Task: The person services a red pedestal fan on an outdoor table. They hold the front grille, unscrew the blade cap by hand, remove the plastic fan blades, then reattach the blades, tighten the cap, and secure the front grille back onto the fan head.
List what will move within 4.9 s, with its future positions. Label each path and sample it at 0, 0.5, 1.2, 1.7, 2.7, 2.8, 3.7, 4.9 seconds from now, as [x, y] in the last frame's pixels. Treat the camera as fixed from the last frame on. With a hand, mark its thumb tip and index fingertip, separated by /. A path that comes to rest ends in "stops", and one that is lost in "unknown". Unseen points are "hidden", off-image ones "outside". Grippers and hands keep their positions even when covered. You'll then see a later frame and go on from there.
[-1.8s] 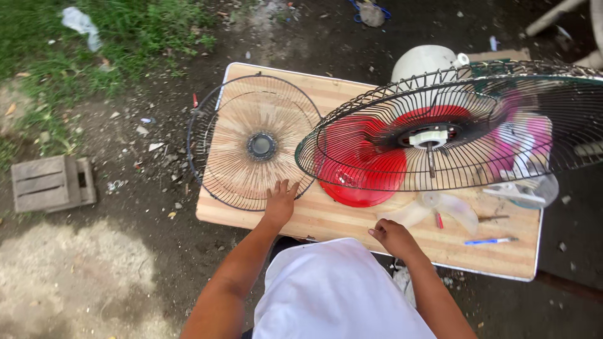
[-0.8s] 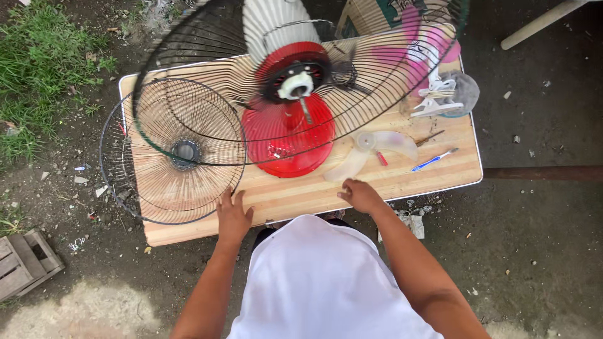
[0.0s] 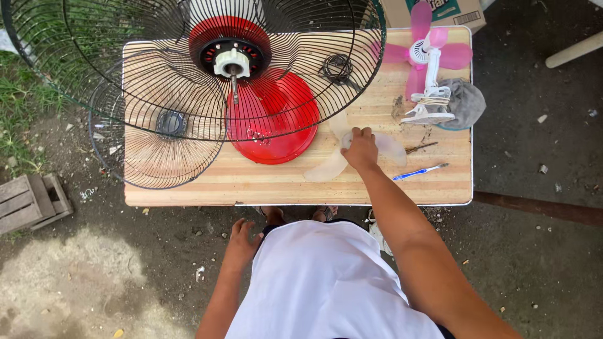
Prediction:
translucent white three-blade fan propeller: [352, 142] [408, 158] [434, 172] [421, 173] [376, 113] [371, 109] [312, 132] [382, 187]
left hand: [264, 232]/[253, 218] [293, 207]/[288, 194] [326, 197]/[321, 184] [345, 197]/[341, 198] [121, 104]/[92, 76] [128, 103]/[111, 80] [147, 157]/[156, 108] [227, 139]/[240, 138]
right hand: [338, 149]/[351, 127] [419, 155]/[412, 141] [465, 180]/[443, 159] [443, 171]/[428, 160] [373, 122]/[381, 100] [369, 111]/[381, 90] [277, 154]/[308, 123] [392, 215]/[383, 163]

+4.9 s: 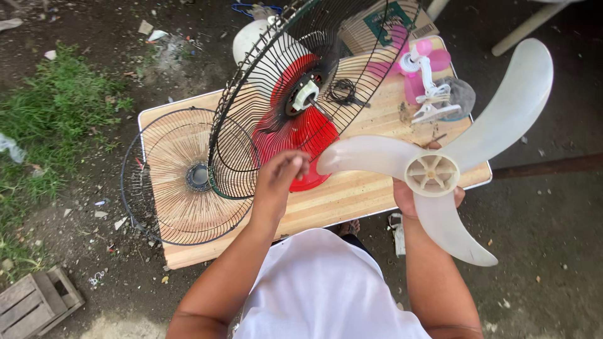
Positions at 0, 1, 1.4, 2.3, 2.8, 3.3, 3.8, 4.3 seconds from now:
translucent white three-blade fan propeller: [432, 174] [427, 133] [426, 126] [408, 126] [381, 125] [336, 134] [336, 126] [321, 125]
red pedestal fan with rear wire grille: [303, 94] [306, 92] [306, 93] [307, 94] [310, 84] [317, 97] stops
left hand: [299, 161]/[306, 159] [319, 114]/[325, 119] [318, 114]/[328, 122] [314, 116]/[322, 124] [273, 121]/[298, 126] [281, 154]/[272, 145] [295, 165]/[291, 161] [283, 167]/[281, 161]
right hand: [460, 190]/[437, 150] [406, 145]/[453, 115] [406, 140]/[452, 108] [391, 142]/[432, 109] [368, 143]/[401, 109] [332, 150]/[355, 119] [340, 140]/[357, 105] [331, 138]/[337, 106]

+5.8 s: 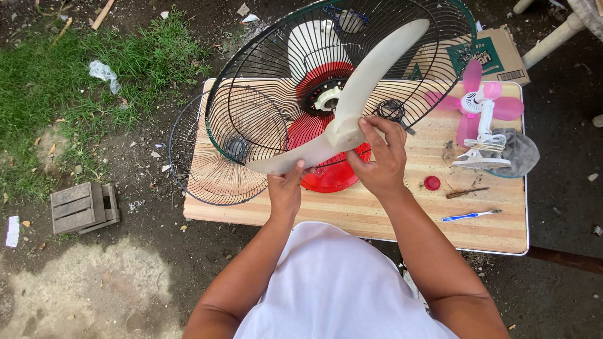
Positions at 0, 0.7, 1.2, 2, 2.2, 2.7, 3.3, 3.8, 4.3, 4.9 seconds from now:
translucent white three-blade fan propeller: [345, 134] [344, 131] [344, 132] [344, 138] [343, 135] [345, 130] [338, 116] [338, 112] [348, 116] [343, 121]
left hand: [302, 162]/[301, 157] [302, 159]/[302, 154] [300, 158]/[299, 152] [295, 167]/[292, 160] [295, 163]/[291, 157] [297, 157]/[297, 153] [327, 178]/[325, 178] [243, 199]/[253, 171] [141, 54]/[183, 55] [312, 16]/[331, 19]
right hand: [352, 147]/[362, 121] [351, 146]/[360, 116] [350, 148]/[360, 117] [350, 156]/[358, 129] [349, 153]/[356, 125] [350, 144]/[359, 120] [347, 130]/[353, 106] [348, 128]/[354, 104] [337, 143]/[366, 110] [330, 138]/[356, 108]

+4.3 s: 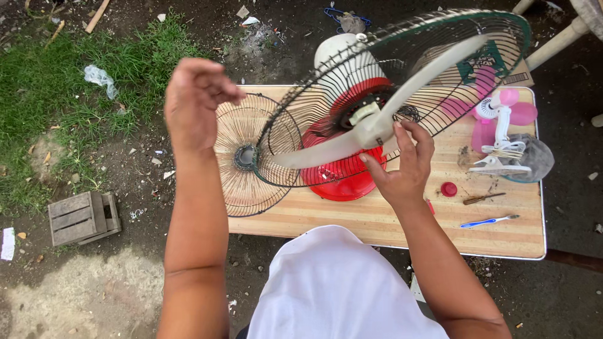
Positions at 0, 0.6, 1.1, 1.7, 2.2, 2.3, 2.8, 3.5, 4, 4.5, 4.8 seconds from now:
small red blade cap: [449, 189] [449, 189] [449, 189] [449, 189] [449, 189] [449, 189] [449, 189] [449, 189] [444, 188] [422, 170] [399, 163]
red pedestal fan with rear wire grille: [363, 110] [363, 110] [356, 113] [348, 113] [352, 119] [355, 120] [355, 121] [353, 105] stops
left hand: [179, 78]/[217, 75] [334, 31]/[351, 33] [355, 52]/[358, 41] [349, 44]/[357, 38] [346, 45]/[356, 42] [346, 45]/[355, 43] [339, 44]/[348, 43] [287, 198]/[284, 192] [304, 206]/[300, 198] [263, 190]/[271, 195] [242, 194]/[247, 189]
right hand: [362, 157]/[395, 126] [356, 153]/[385, 125] [353, 151]/[383, 124] [373, 207]/[362, 205] [355, 159]/[389, 133] [357, 160]/[392, 136] [341, 208]/[351, 185] [437, 203]/[450, 188] [440, 188]/[441, 174] [418, 175]/[426, 162] [396, 174]/[407, 157]

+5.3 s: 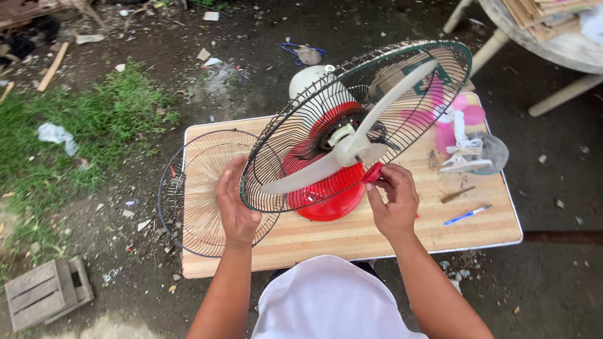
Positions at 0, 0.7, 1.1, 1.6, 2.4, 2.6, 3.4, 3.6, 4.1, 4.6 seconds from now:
left hand: [260, 213]/[232, 173] [285, 209]/[265, 182] [283, 206]/[267, 184] [284, 207]/[267, 185] [282, 207]/[265, 184] [281, 207]/[265, 185] [279, 205]/[263, 184] stops
right hand: [368, 186]/[382, 169] [373, 185]/[388, 169] [368, 180]/[382, 163] [377, 167]/[375, 173] [363, 176]/[377, 161] [366, 174]/[372, 163] [362, 177]/[376, 164] [367, 170]/[377, 161] [384, 164]/[373, 171] [363, 179]/[366, 167]

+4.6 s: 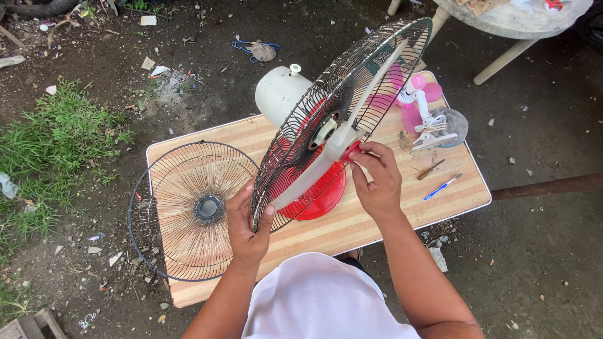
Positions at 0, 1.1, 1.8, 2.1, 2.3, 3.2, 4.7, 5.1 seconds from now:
right hand: [351, 167]/[353, 156] [342, 179]/[351, 159] [338, 182]/[350, 154] [342, 177]/[355, 151] [344, 176]/[355, 152] [336, 190]/[341, 174] [348, 155]/[359, 141] [345, 149]/[354, 141]

